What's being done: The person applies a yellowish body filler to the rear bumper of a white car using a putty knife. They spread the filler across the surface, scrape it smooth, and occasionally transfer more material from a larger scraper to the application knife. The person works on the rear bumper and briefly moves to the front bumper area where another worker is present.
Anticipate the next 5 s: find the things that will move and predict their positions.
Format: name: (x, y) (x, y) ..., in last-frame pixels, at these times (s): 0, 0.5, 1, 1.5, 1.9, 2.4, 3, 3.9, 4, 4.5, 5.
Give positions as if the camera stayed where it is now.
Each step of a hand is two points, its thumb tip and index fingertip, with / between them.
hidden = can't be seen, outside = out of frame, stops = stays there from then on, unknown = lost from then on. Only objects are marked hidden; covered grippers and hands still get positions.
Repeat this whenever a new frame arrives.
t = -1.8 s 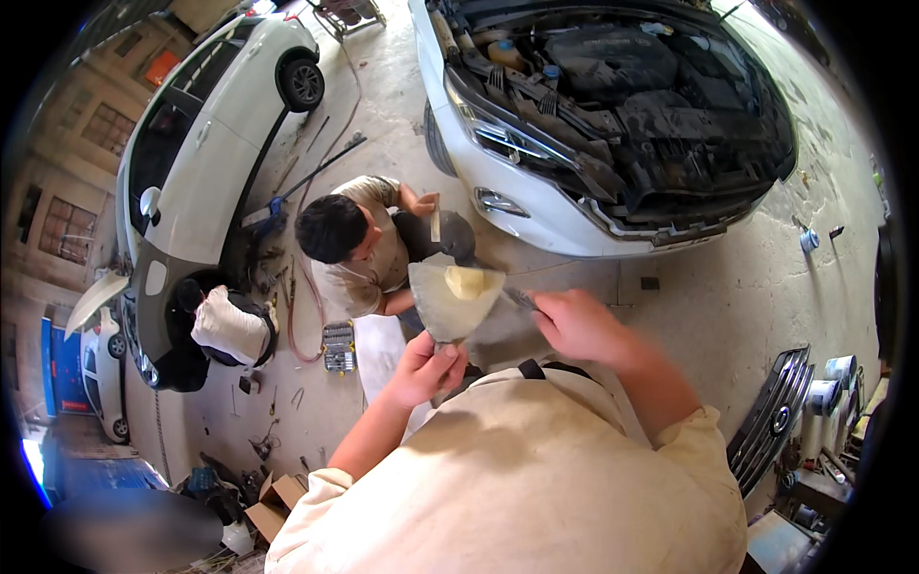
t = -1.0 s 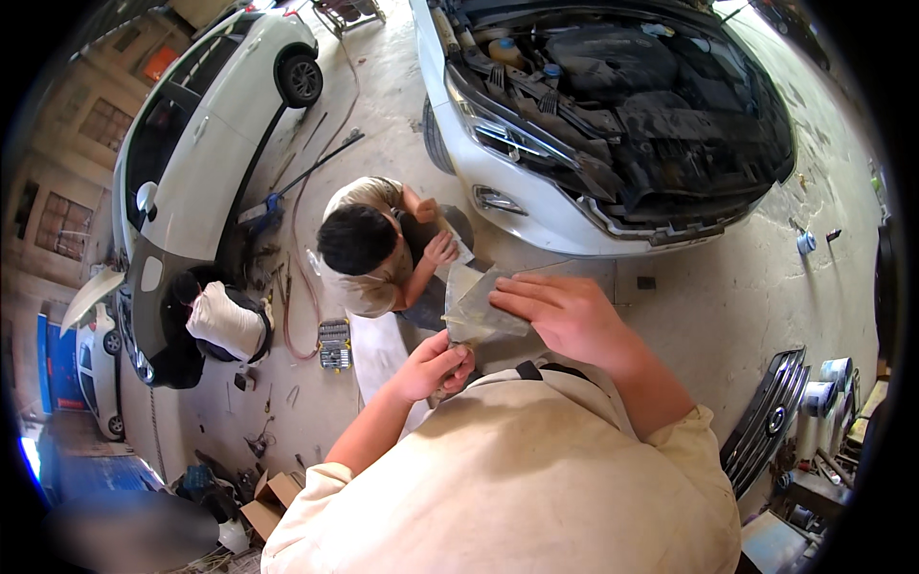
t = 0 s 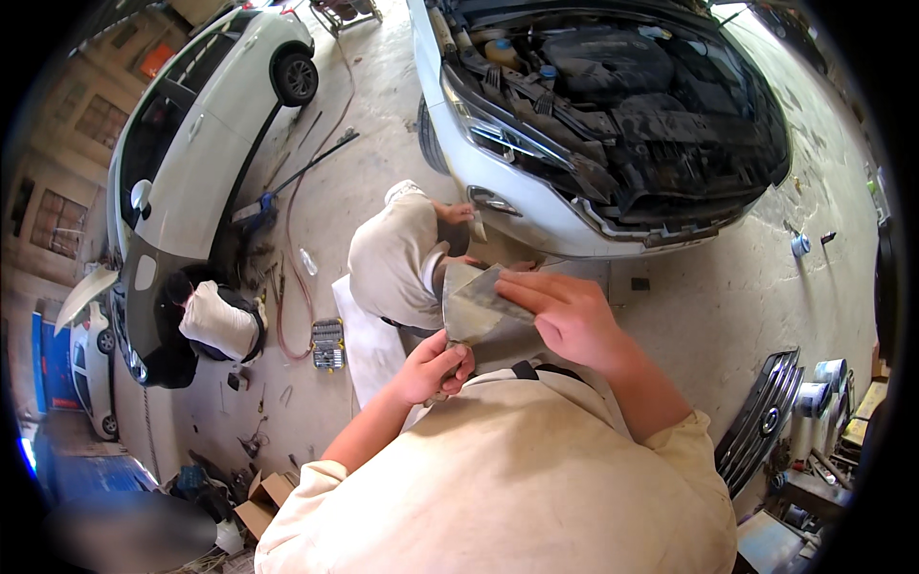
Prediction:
triangular putty knife: (467, 310) (493, 320) (473, 312) (491, 316) (457, 298) (458, 304) (478, 306) (459, 280) (459, 283) (466, 287) (476, 285)
rectangular metal scraper: (497, 294) (515, 303) (500, 294) (514, 301) (555, 254) (516, 276) (527, 286) (487, 290) (498, 277) (494, 262) (513, 289)
left hand: (460, 347)/(471, 344) (458, 348)/(472, 304) (463, 353)/(470, 355) (464, 351)/(475, 306) (455, 340)/(462, 337) (461, 352)/(468, 337) (469, 347)/(475, 347) (471, 324)/(475, 315) (470, 325)/(472, 319) (463, 329)/(471, 319) (469, 329)/(474, 295)
right hand: (533, 303)/(508, 286) (522, 315)/(507, 301) (539, 305)/(512, 285) (527, 310)/(507, 295) (554, 293)/(546, 268) (543, 315)/(529, 304) (550, 297)/(533, 277) (516, 315)/(491, 283) (519, 305)/(500, 270) (533, 282)/(509, 256) (528, 295)/(517, 285)

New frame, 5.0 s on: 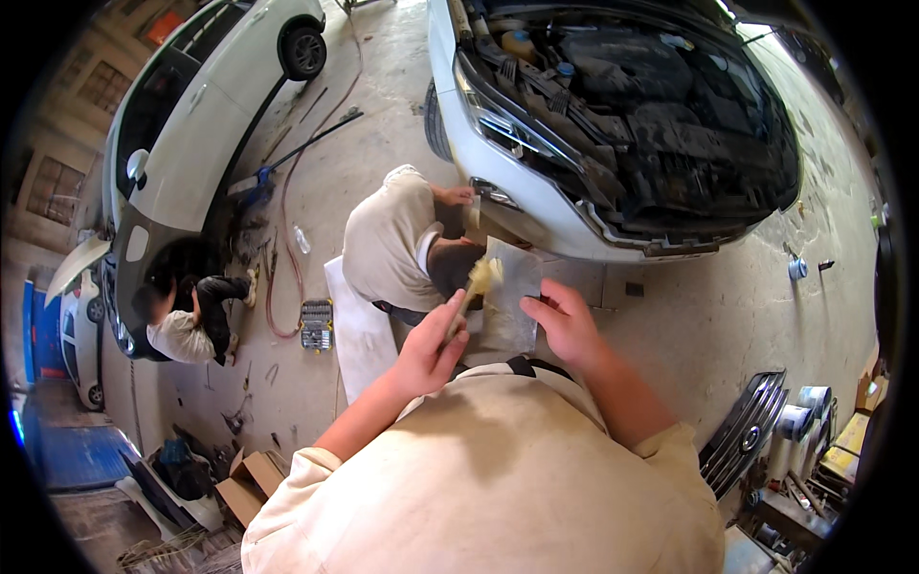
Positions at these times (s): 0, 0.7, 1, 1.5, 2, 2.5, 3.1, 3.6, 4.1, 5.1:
triangular putty knife: (472, 291) (478, 289) (482, 300) (480, 289) (482, 245) (587, 329) (762, 359) (811, 334) (828, 304) (864, 315)
rectangular metal scraper: (510, 297) (560, 257) (521, 283) (526, 283) (550, 330) (617, 350) (794, 394) (782, 367) (844, 330) (864, 334)
left hand: (462, 335)/(470, 302) (462, 330)/(471, 332) (464, 337)/(471, 343) (447, 321)/(452, 327) (462, 304)/(473, 292) (540, 335)/(579, 319) (745, 355)/(741, 363) (804, 319)/(796, 336) (824, 291)/(816, 304) (860, 306)/(856, 302)
right hand: (525, 305)/(514, 294) (566, 279)/(562, 265) (562, 307)/(535, 283) (536, 305)/(524, 288) (550, 352)/(550, 349) (636, 343)/(627, 331) (786, 407)/(796, 399) (783, 373)/(786, 361) (845, 338)/(846, 327) (861, 342)/(863, 335)

